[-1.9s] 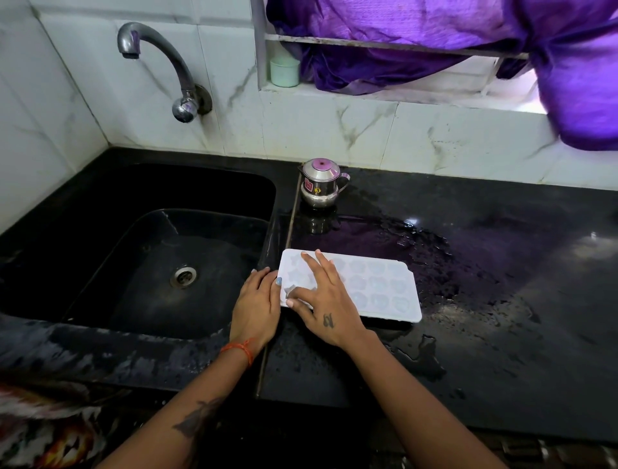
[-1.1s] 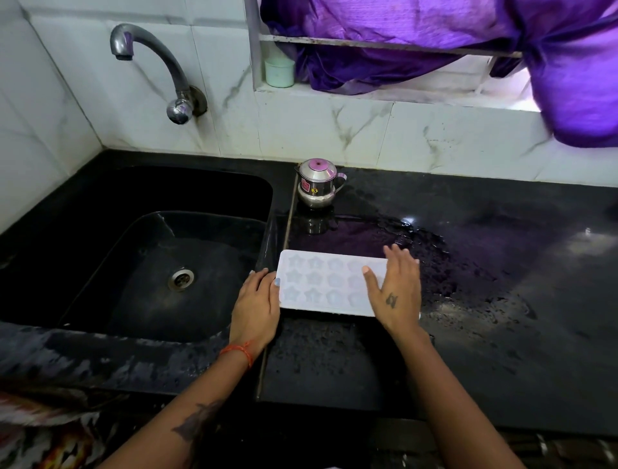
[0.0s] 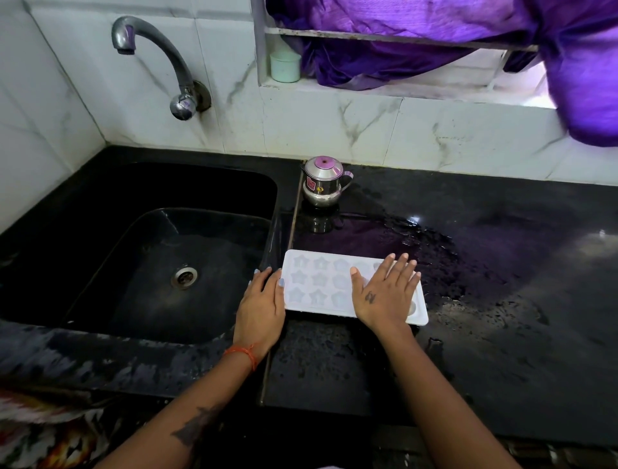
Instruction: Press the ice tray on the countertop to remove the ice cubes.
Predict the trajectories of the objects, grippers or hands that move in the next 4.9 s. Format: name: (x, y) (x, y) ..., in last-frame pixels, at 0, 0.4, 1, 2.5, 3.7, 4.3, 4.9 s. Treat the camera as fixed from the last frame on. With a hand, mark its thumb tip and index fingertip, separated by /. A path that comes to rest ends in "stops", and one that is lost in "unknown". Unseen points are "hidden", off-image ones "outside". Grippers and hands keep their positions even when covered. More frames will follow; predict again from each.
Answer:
right hand: (357, 270)/(396, 255) (323, 268)/(361, 248) (295, 272)/(315, 245) (318, 312)/(310, 290) (390, 289)/(413, 269) (348, 269)/(385, 253) (318, 268)/(339, 245)

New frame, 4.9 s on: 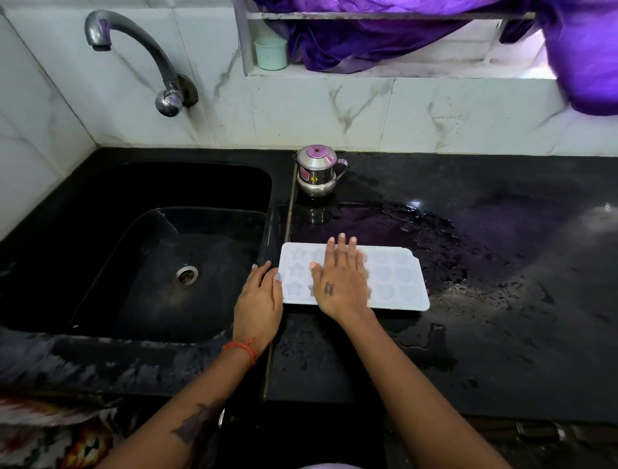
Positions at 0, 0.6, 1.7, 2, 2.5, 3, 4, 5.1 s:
white ice cube tray: (353, 277) (353, 277) (353, 277) (353, 277) (337, 274) (280, 250) (190, 229) (176, 229)
left hand: (275, 277)/(279, 268) (274, 277)/(277, 267) (276, 278)/(280, 267) (276, 278)/(276, 264) (266, 276)/(270, 264) (208, 260)/(215, 253) (147, 278)/(157, 267) (132, 263)/(119, 236)
right hand: (315, 260)/(336, 235) (291, 284)/(284, 256) (354, 288)/(372, 258) (377, 275)/(398, 256) (367, 263)/(413, 250) (322, 238)/(352, 221) (231, 214)/(229, 185) (233, 221)/(222, 200)

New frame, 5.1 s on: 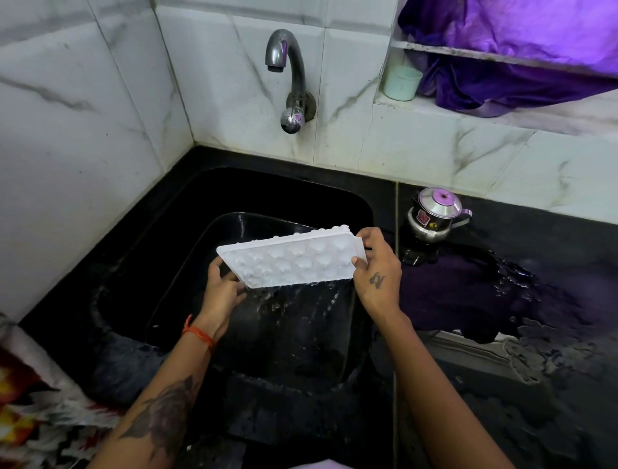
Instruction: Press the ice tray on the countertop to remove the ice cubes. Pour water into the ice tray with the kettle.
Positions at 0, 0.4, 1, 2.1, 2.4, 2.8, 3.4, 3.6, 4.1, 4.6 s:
white ice cube tray: (295, 258) (293, 252) (290, 248) (353, 289) (421, 308) (476, 344) (479, 351) stops
left hand: (242, 284)/(230, 252) (241, 284)/(234, 258) (245, 276)/(226, 249) (295, 274)/(296, 286) (355, 295)/(355, 288) (398, 337)/(393, 318) (412, 332)/(391, 309) (422, 311)/(399, 287) (457, 250)/(415, 220) (453, 237)/(407, 203)
right hand: (357, 262)/(355, 240) (365, 255)/(358, 238) (373, 248)/(358, 232) (417, 294)/(423, 270) (490, 322)/(497, 299) (552, 364)/(554, 343) (556, 356)/(558, 341) (561, 333)/(561, 324) (527, 244)/(523, 241) (470, 203)/(464, 206)

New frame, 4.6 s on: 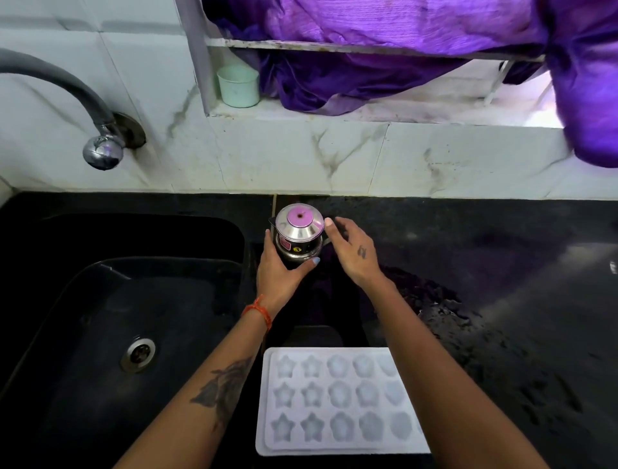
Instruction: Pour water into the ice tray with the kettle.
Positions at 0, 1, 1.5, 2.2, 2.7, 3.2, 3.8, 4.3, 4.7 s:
small steel kettle: (299, 233) (328, 272) (369, 345) (362, 377) (350, 374) (354, 373) (380, 379) (385, 377) (404, 377)
left hand: (319, 260)/(270, 227) (341, 294)/(314, 262) (390, 369)/(353, 345) (383, 399)/(354, 377) (362, 390)/(344, 375) (381, 398)/(348, 368) (394, 402)/(374, 380) (411, 412)/(376, 373) (420, 404)/(398, 380)
right hand: (326, 220)/(332, 219) (344, 262)/(360, 286) (389, 334)/(400, 341) (359, 354)/(406, 378) (344, 354)/(388, 376) (359, 361)/(383, 367) (374, 365)/(423, 390) (390, 361)/(414, 379) (411, 363)/(443, 381)

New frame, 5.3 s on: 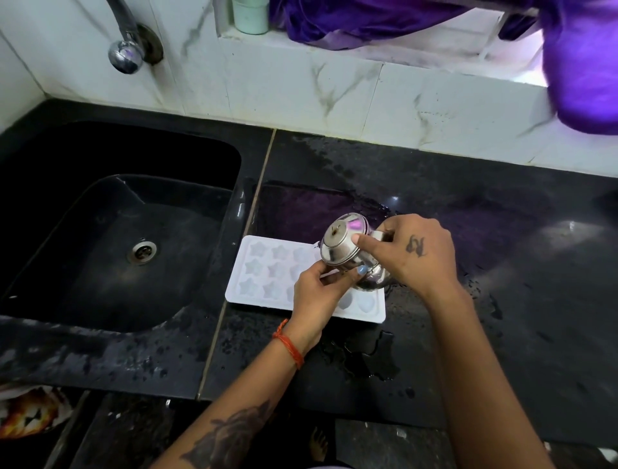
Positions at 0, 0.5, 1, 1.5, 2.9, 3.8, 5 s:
small steel kettle: (355, 250) (368, 251) (375, 254) (383, 253) (419, 265) (425, 266) (303, 257)
left hand: (370, 269)/(357, 262) (379, 270)/(363, 260) (390, 274)/(375, 265) (393, 271)/(373, 257) (428, 287)/(411, 273) (436, 289)/(416, 278) (315, 275)/(307, 266)
right hand: (355, 228)/(383, 251) (374, 229)/(392, 250) (378, 231)/(403, 256) (392, 234)/(404, 254) (429, 248)/(441, 270) (439, 246)/(449, 271) (296, 234)/(321, 252)

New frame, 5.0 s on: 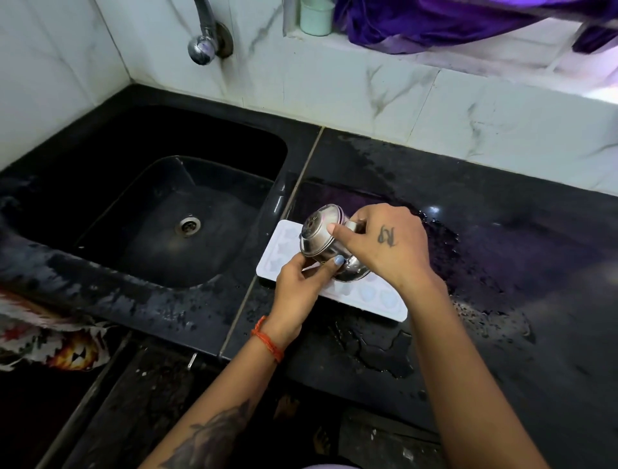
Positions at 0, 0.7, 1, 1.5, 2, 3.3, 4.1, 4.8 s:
small steel kettle: (333, 242) (340, 240) (352, 246) (355, 250) (364, 249) (398, 263) (406, 264) (422, 273)
left hand: (342, 261)/(335, 253) (349, 258)/(337, 245) (362, 266)/(349, 257) (366, 271)/(352, 261) (375, 269)/(356, 256) (403, 286)/(389, 275) (418, 287)/(394, 274) (427, 300)/(420, 288)
right hand: (330, 218)/(352, 238) (348, 218)/(358, 241) (351, 222)/(372, 247) (353, 225)/(374, 246) (369, 224)/(382, 246) (404, 237)/(420, 263) (414, 243)/(427, 264) (425, 249)/(441, 271)

